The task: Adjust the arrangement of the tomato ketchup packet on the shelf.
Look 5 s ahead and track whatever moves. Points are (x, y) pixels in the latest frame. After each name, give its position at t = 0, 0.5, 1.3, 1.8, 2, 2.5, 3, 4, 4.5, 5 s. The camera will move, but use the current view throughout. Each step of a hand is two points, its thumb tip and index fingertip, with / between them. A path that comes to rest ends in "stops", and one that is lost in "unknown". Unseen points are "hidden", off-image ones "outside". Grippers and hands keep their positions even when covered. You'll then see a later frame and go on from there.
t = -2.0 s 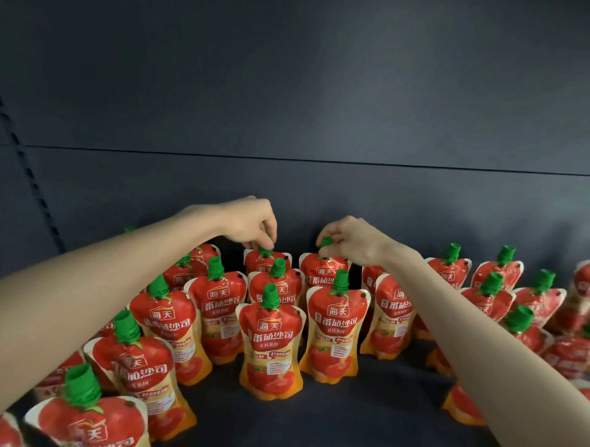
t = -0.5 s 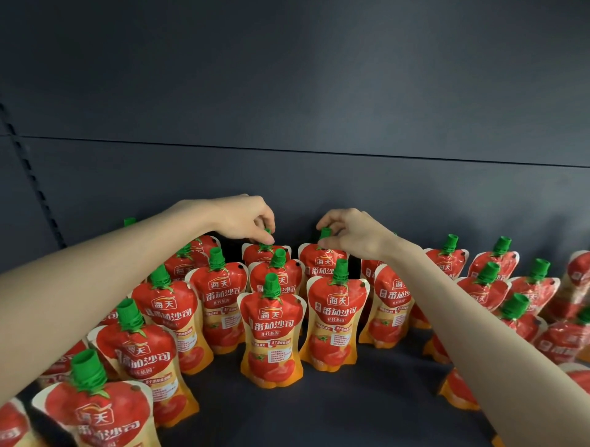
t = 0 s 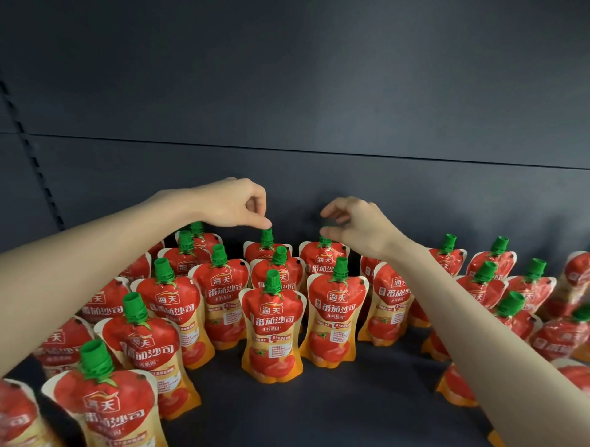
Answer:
red ketchup pouch with green cap: (223, 299) (224, 298) (259, 277) (259, 276) (259, 275) (259, 275) (260, 274) (267, 269) stops
red ketchup pouch with green cap: (280, 274) (278, 274) (320, 270) stops
red ketchup pouch with green cap: (273, 333) (273, 333) (273, 333) (273, 333) (273, 333) (273, 333) (273, 333) (273, 333) (272, 323) (253, 323)
red ketchup pouch with green cap: (334, 318) (334, 318) (334, 318) (334, 318) (334, 318) (334, 318) (334, 318) (334, 318) (331, 318) (319, 324)
left hand: (274, 224)/(264, 219) (236, 260)/(233, 257) (277, 255)/(276, 253) (269, 248)/(274, 252) (270, 248)/(275, 248) (271, 248)/(272, 248) (272, 250)/(272, 250) (311, 309)/(273, 247) (293, 359)/(250, 337) (269, 357)/(224, 334)
right hand: (321, 226)/(321, 213) (271, 257)/(268, 248) (320, 250)/(315, 247) (322, 248)/(315, 247) (324, 248)/(318, 247) (322, 248)/(315, 245) (322, 250)/(316, 248) (338, 325)/(359, 280) (323, 341)/(339, 325) (307, 364)/(325, 338)

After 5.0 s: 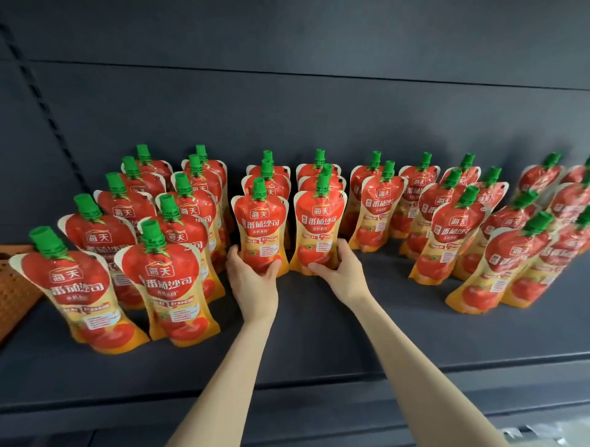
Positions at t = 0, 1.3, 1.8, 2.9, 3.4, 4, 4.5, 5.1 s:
red ketchup pouch with green cap: (262, 232) (264, 231) (264, 231) (265, 214) stops
red ketchup pouch with green cap: (317, 230) (322, 230) (322, 230) (324, 210) stops
red ketchup pouch with green cap: (496, 269) (496, 269) (496, 269) (496, 269) (479, 265) (466, 279) (339, 289) (272, 263)
red ketchup pouch with green cap: (549, 261) (549, 261) (549, 261) (549, 261) (549, 261) (538, 271) (403, 282) (329, 257)
left hand: (277, 257)/(238, 243) (278, 257)/(242, 244) (279, 256)/(243, 244) (429, 293)/(433, 288) (531, 295)/(471, 267) (500, 301)/(478, 283) (358, 311)/(344, 295) (283, 281)/(270, 260)
right hand: (309, 260)/(322, 242) (317, 261)/(326, 241) (317, 261)/(326, 241) (481, 293)/(480, 286) (566, 290)/(580, 276) (528, 289)/(523, 279) (395, 300)/(391, 286) (325, 274)/(326, 259)

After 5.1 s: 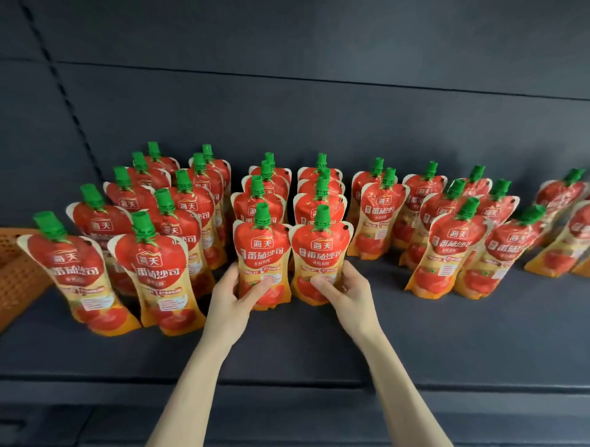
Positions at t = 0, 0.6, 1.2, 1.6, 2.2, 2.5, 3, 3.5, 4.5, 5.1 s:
red ketchup pouch with green cap: (264, 262) (260, 252) (259, 252) (259, 251) (257, 252) (260, 237) stops
red ketchup pouch with green cap: (319, 260) (316, 255) (317, 255) (317, 255) (317, 256) (322, 237) stops
red ketchup pouch with green cap: (446, 253) (446, 253) (446, 253) (446, 253) (446, 253) (446, 253) (452, 250) (446, 253) (290, 326) (262, 287)
red ketchup pouch with green cap: (500, 256) (500, 256) (500, 256) (500, 256) (500, 256) (500, 256) (500, 256) (499, 255) (362, 327) (322, 293)
left hand: (272, 280)/(262, 259) (264, 284)/(246, 260) (262, 283)/(243, 256) (262, 282)/(243, 256) (264, 288)/(235, 258) (317, 299)/(307, 279) (467, 269)/(430, 245) (462, 267)/(441, 255) (294, 343)/(292, 329) (273, 321)/(258, 285)
right hand: (314, 277)/(317, 263) (305, 287)/(320, 267) (309, 287)/(322, 265) (309, 287)/(321, 265) (312, 290)/(331, 266) (384, 296)/(388, 282) (517, 271)/(525, 261) (488, 272)/(491, 253) (355, 340)/(354, 322) (309, 318)/(321, 291)

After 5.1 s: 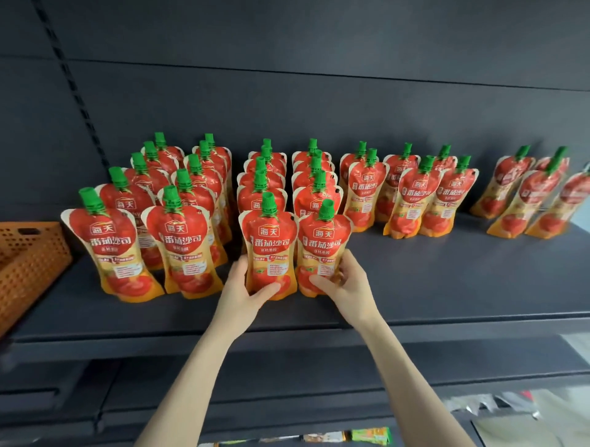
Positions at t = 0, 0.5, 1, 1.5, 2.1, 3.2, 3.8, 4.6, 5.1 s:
red ketchup pouch with green cap: (321, 253) (318, 247) (317, 248) (318, 247) (318, 248) (324, 237) stops
red ketchup pouch with green cap: (353, 165) (353, 165) (353, 165) (353, 165) (353, 165) (353, 165) (363, 164) stops
left hand: (281, 278)/(266, 251) (272, 274)/(253, 254) (271, 276)/(252, 252) (271, 275)/(250, 251) (272, 275)/(244, 249) (413, 188)/(408, 184) (376, 136)/(363, 133) (367, 134)/(364, 134) (368, 133)/(363, 131)
right hand: (311, 273)/(319, 252) (311, 273)/(321, 254) (309, 275)/(320, 255) (309, 276)/(321, 254) (311, 273)/(324, 252) (460, 184)/(453, 181) (406, 145)/(401, 135) (406, 146)/(398, 139) (407, 141)/(400, 132)

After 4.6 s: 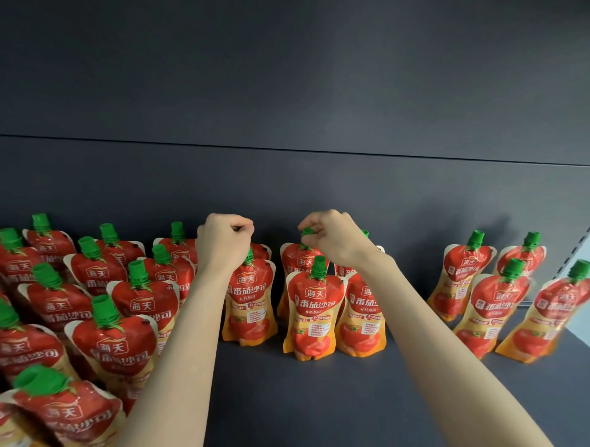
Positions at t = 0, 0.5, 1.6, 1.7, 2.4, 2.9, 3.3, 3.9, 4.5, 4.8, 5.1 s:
red ketchup pouch with green cap: (250, 300) (250, 300) (250, 300) (250, 300) (241, 292) (241, 292) (242, 292) (241, 294) (240, 297) (240, 284) (240, 284)
red ketchup pouch with green cap: (313, 312) (313, 312) (313, 312) (313, 312) (301, 298) (301, 297) (302, 298) (303, 299) (301, 301) (304, 285) (304, 285)
left hand: (247, 219)/(250, 217) (248, 217)/(249, 213) (247, 251)/(230, 234) (249, 258)/(217, 238) (257, 317)/(216, 300) (258, 315)/(225, 300) (254, 314)/(225, 297) (252, 318)/(229, 299) (251, 321)/(220, 300) (277, 326)/(266, 315) (345, 337)/(335, 322)
right hand: (305, 234)/(299, 223) (305, 228)/(301, 214) (292, 259)/(300, 231) (292, 269)/(309, 233) (291, 324)/(315, 297) (295, 327)/(311, 304) (299, 327)/(311, 306) (301, 326)/(312, 306) (302, 328)/(319, 300) (356, 333)/(361, 327) (367, 324)/(378, 308)

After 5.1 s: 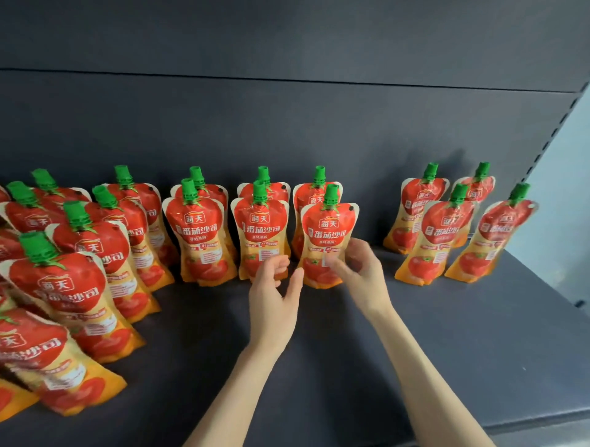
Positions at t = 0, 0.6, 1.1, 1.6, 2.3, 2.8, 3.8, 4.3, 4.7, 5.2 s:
red ketchup pouch with green cap: (325, 243) (252, 266) (231, 276) (207, 278) (191, 270) (190, 266) stops
red ketchup pouch with green cap: (314, 199) (314, 199) (333, 236) (270, 271) (258, 264) stops
left hand: (300, 268)/(292, 256) (260, 271)/(252, 255) (240, 288)/(233, 271) (216, 301)/(192, 278) (192, 292)/(169, 271) (191, 289)/(169, 266) (193, 288)/(171, 265) (193, 291)/(165, 269) (195, 314)/(174, 289) (382, 328)/(383, 319)
right hand: (324, 256)/(335, 242) (324, 236)/(340, 214) (326, 251)/(328, 246) (265, 298)/(275, 281) (247, 293)/(268, 268) (249, 291)/(267, 270) (254, 290)/(268, 270) (251, 292)/(270, 270) (274, 309)/(292, 284) (445, 341)/(439, 327)

